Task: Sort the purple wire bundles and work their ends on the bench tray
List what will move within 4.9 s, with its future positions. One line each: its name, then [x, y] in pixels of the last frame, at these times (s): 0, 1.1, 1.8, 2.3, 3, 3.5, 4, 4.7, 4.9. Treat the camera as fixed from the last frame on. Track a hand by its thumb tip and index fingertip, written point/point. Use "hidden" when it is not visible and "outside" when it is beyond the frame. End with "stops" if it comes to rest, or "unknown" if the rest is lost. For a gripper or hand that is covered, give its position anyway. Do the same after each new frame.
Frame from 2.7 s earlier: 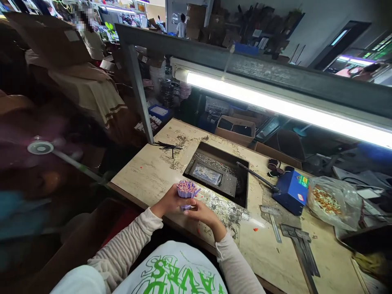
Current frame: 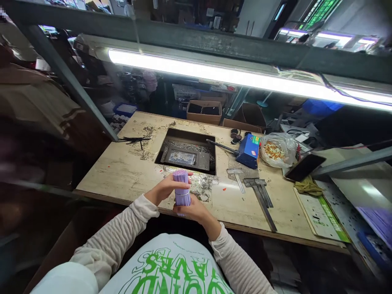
purple wire bundle: [182, 188] [139, 170] [144, 169] [143, 171] [141, 174] [141, 176] [141, 174] stops
small T-shaped metal scraper: [237, 177] [237, 177] [237, 177] [237, 176] [191, 152] [175, 150] [182, 152] [194, 154] [204, 154]
left hand: [189, 189]/[191, 183] [149, 170]/[146, 161] [148, 173]/[148, 172] unknown
right hand: [176, 208]/[178, 203] [168, 189]/[170, 189] [171, 190]/[172, 190] [237, 184]/[239, 183] [196, 153]/[195, 154] [177, 148]/[177, 150] unknown

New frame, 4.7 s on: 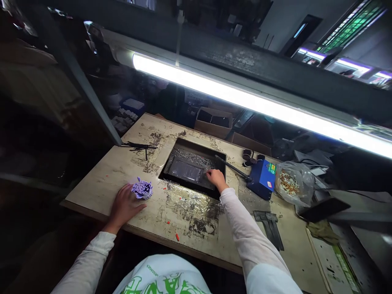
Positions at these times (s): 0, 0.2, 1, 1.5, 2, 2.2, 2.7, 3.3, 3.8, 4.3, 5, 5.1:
purple wire bundle: [142, 190] [142, 190] [142, 188] [154, 198] [152, 205] [149, 211] [144, 200] [142, 192] [147, 189] [162, 188] [182, 168] [180, 167]
small T-shaped metal scraper: [203, 174] [217, 178] [252, 230] stops
left hand: [143, 202]/[137, 188] [145, 202]/[138, 184] [151, 187]/[150, 184] [154, 210]/[162, 191] [159, 212]/[162, 201] [159, 211]/[160, 200] [156, 201]/[155, 194] [152, 199]/[151, 194] [156, 186]/[155, 183] [166, 188]/[168, 182] [137, 198]/[131, 189] [136, 198]/[130, 189]
right hand: [208, 173]/[207, 173] [227, 185]/[226, 183] [214, 215]/[217, 208] [152, 223]/[151, 214] [147, 225]/[146, 214] [144, 222]/[142, 208] [149, 209]/[150, 196] [165, 208]/[166, 204] [167, 191]/[163, 188] [181, 187]/[176, 189] [186, 162]/[189, 162] [184, 161]/[188, 161]

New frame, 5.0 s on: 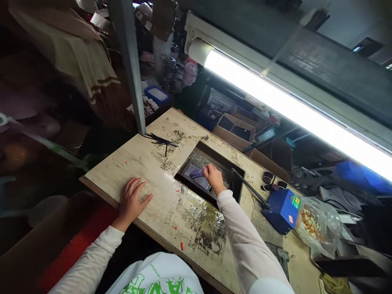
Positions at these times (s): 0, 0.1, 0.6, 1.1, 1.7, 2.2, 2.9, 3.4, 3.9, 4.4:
purple wire bundle: [198, 173] [196, 172] [194, 168] [193, 167] [194, 167] [194, 188] [180, 200] [164, 190] [173, 197] [169, 202]
left hand: [151, 193]/[147, 184] [150, 193]/[146, 183] [149, 193]/[146, 184] [149, 194]/[147, 184] [149, 193]/[147, 184] [150, 194]/[147, 185] [181, 190]/[185, 192] [171, 204]/[170, 185] [183, 209]/[182, 195] [180, 213]/[181, 201]
right hand: [204, 168]/[206, 169] [202, 167]/[205, 167] [197, 164]/[201, 164] [196, 163]/[199, 163] [196, 164]/[199, 163] [201, 187]/[205, 188] [190, 213]/[192, 206] [185, 211]/[186, 204] [161, 217]/[162, 211] [161, 224]/[162, 211]

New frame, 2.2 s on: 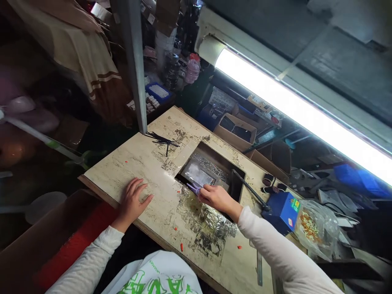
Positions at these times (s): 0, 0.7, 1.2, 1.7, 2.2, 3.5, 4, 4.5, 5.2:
purple wire bundle: [195, 189] [182, 202] [165, 191] [175, 199] [171, 204] [179, 194] [201, 188] [207, 177] [205, 176]
left hand: [150, 194]/[148, 185] [183, 192]/[187, 194] [172, 205]/[171, 186] [185, 212]/[184, 197] [182, 216]/[182, 203] [188, 195]/[187, 191] [176, 195]/[174, 183] [151, 194]/[149, 184] [151, 194]/[149, 184]
right hand: [202, 188]/[206, 189] [192, 216]/[194, 208] [186, 213]/[187, 205] [163, 219]/[163, 212] [162, 226]/[163, 212] [194, 200]/[184, 194] [217, 189]/[214, 192] [213, 173]/[214, 173] [209, 171]/[210, 170]

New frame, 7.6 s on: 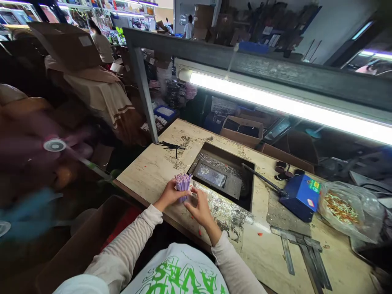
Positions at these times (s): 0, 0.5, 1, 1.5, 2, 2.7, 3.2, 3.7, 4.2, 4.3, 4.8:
purple wire bundle: [183, 187] [191, 195] [184, 191] [177, 184] [192, 192] [199, 193] [198, 191] [185, 192] [180, 183] [183, 186] [193, 193]
left hand: [192, 193]/[189, 187] [201, 205]/[201, 197] [191, 193]/[191, 187] [185, 194]/[184, 184] [199, 201]/[201, 195] [207, 204]/[200, 203] [204, 198]/[200, 198] [193, 193]/[194, 187] [188, 192]/[187, 184] [192, 188]/[190, 183] [201, 198]/[203, 193]
right hand: [186, 203]/[190, 190] [187, 213]/[184, 205] [185, 206]/[183, 203] [188, 201]/[191, 193] [187, 211]/[182, 201] [189, 214]/[188, 209] [188, 214]/[188, 208] [185, 210]/[182, 207] [188, 200]/[191, 192] [183, 202]/[188, 188] [189, 215]/[188, 208]

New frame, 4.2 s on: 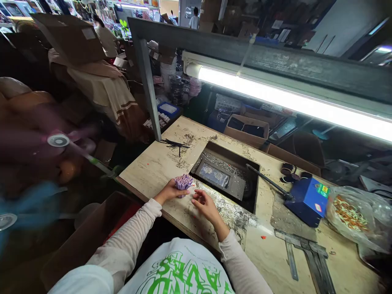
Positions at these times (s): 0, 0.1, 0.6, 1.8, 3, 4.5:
purple wire bundle: [183, 183] [186, 186] [197, 193] [204, 199] [182, 186] [199, 207]
left hand: [191, 192]/[190, 184] [195, 189]/[194, 183] [205, 200]/[207, 194] [214, 213]/[204, 209] [192, 194]/[190, 186] [208, 224]/[208, 211]
right hand: [191, 201]/[194, 191] [186, 202]/[191, 188] [192, 216]/[191, 209] [191, 223]/[195, 222] [195, 198]/[193, 196] [181, 223]/[182, 212]

